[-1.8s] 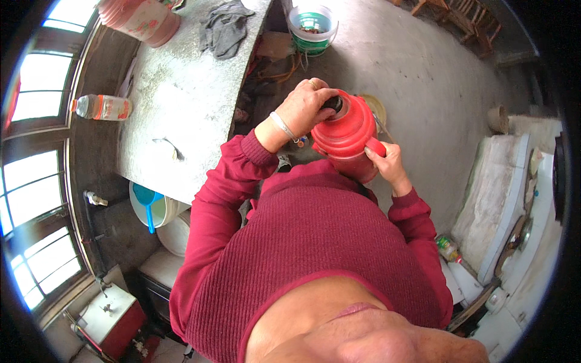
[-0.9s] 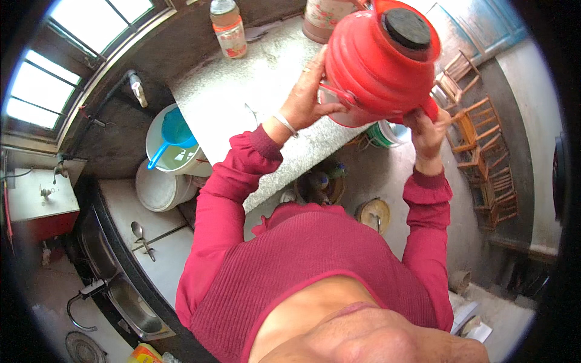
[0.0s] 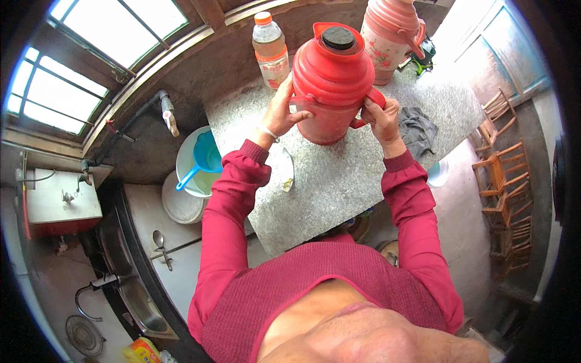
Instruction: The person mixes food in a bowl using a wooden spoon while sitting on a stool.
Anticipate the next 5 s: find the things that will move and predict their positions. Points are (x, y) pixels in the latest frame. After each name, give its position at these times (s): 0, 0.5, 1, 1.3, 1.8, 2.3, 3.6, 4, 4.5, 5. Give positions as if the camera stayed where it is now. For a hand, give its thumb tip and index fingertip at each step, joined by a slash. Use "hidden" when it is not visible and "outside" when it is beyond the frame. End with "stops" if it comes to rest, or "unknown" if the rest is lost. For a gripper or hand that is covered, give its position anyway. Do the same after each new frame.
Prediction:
left hand: (316, 117)/(301, 73) (299, 109)/(284, 75) (350, 265)/(359, 253) (356, 304)/(351, 304) (346, 301)/(352, 293) (339, 300)/(344, 288) unknown
right hand: (368, 101)/(370, 110) (367, 112)/(373, 100) (370, 292)/(371, 290) (362, 322)/(361, 320) (382, 306)/(385, 304) (383, 287)/(385, 285) (383, 276)/(390, 266) (378, 283)/(386, 274) (389, 277)/(398, 271) (380, 277)/(388, 272)

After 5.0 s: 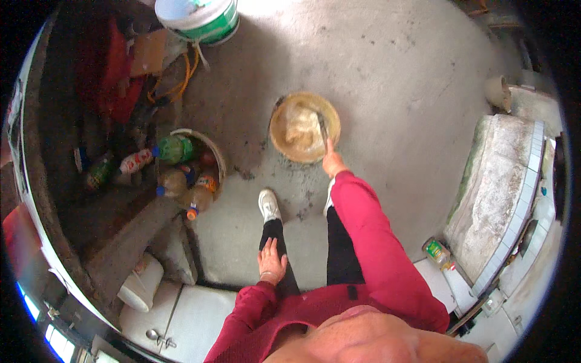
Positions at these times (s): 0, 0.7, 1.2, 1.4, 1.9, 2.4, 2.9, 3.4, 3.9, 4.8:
yellow bucket with wire handle: (305, 127) (301, 133) (331, 132) (345, 130) (375, 44) outside outside outside outside outside
wooden-handled stirring spatula: (324, 132) (317, 139) (322, 154) (327, 157) (344, 97) (349, 1) outside outside outside outside
left hand: (284, 257)/(274, 240) (279, 176)/(276, 172) (283, 153)/(285, 158) (289, 128)/(295, 136) (274, 89)/(295, 95) (296, 8)/(311, 10) outside outside outside outside
right hand: (327, 157)/(330, 139) (326, 171)/(327, 150) (373, 231)/(375, 218) (406, 252)/(403, 246) (475, 144)/(473, 144) outside outside outside outside outside

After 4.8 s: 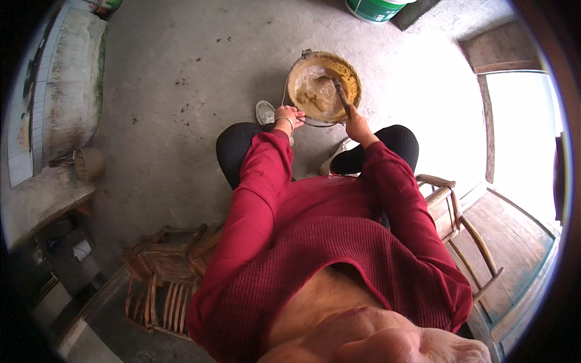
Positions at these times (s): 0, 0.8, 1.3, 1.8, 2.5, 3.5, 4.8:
wooden-handled stirring spatula: (342, 98) (327, 93) (334, 108) (348, 117) (342, 117) (339, 109) (331, 94)
left hand: (286, 105)/(295, 108) (291, 105)/(298, 109) (295, 103)/(299, 107) (296, 98)/(302, 101) (287, 104)/(294, 108) (287, 99)/(293, 105) (293, 100)/(299, 104)
right hand: (349, 119)/(352, 105) (338, 113)/(334, 94) (347, 132)/(343, 111) (363, 144)/(364, 125) (353, 138)/(351, 123) (346, 127)/(345, 109) (342, 113)/(338, 92)

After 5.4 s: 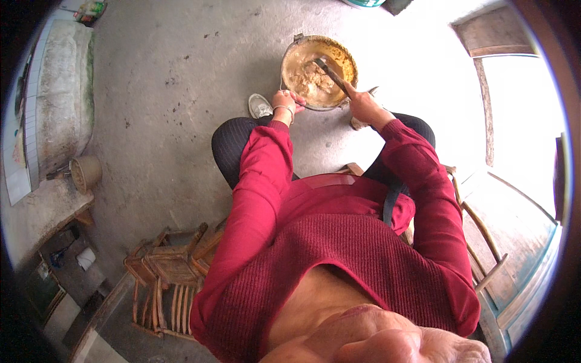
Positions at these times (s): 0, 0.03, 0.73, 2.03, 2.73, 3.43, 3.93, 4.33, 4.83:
wooden-handled stirring spatula: (336, 79) (332, 76) (332, 93) (333, 87) (329, 75) (345, 97) (334, 87) (330, 87) (330, 90)
right hand: (354, 102)/(347, 79) (351, 100)/(344, 76) (355, 110)/(342, 93) (339, 102)/(338, 89) (337, 96)/(335, 76) (365, 119)/(357, 102) (346, 110)/(344, 90) (336, 110)/(339, 88) (336, 109)/(337, 87)

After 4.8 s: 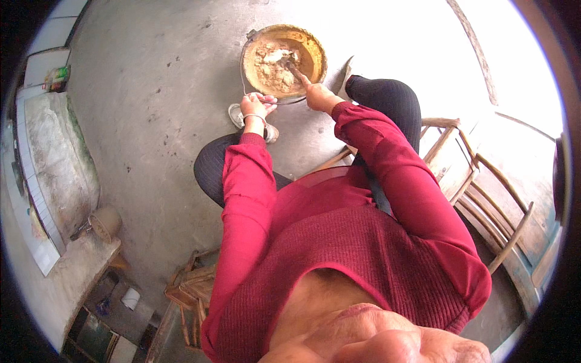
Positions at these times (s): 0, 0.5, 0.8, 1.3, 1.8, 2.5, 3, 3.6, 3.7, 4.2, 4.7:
wooden-handled stirring spatula: (300, 77) (292, 63) (299, 58) (315, 74) (309, 77) (297, 77) (313, 83) (298, 70) (301, 71) (308, 84) (302, 72)
right hand: (313, 95)/(306, 72) (315, 83)/(307, 64) (312, 79)/(308, 61) (343, 88)/(334, 74) (336, 94)/(323, 77) (321, 87)/(310, 76) (330, 98)/(323, 81) (310, 85)/(306, 75) (319, 85)/(312, 75) (326, 97)/(317, 79) (311, 89)/(309, 80)

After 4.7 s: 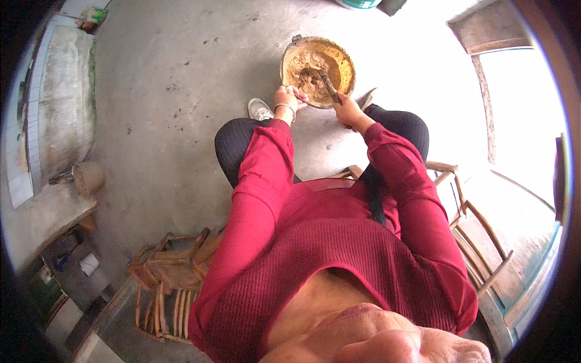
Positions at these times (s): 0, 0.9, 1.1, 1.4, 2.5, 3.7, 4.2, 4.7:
wooden-handled stirring spatula: (330, 88) (338, 89) (344, 91) (336, 99) (320, 76) (328, 86) (327, 74) (337, 96)
right hand: (335, 104)/(334, 97) (361, 104)/(350, 91) (367, 108)/(354, 94) (350, 118)/(345, 103) (326, 96)/(325, 80) (337, 103)/(335, 87) (338, 95)/(339, 81) (354, 112)/(349, 103)

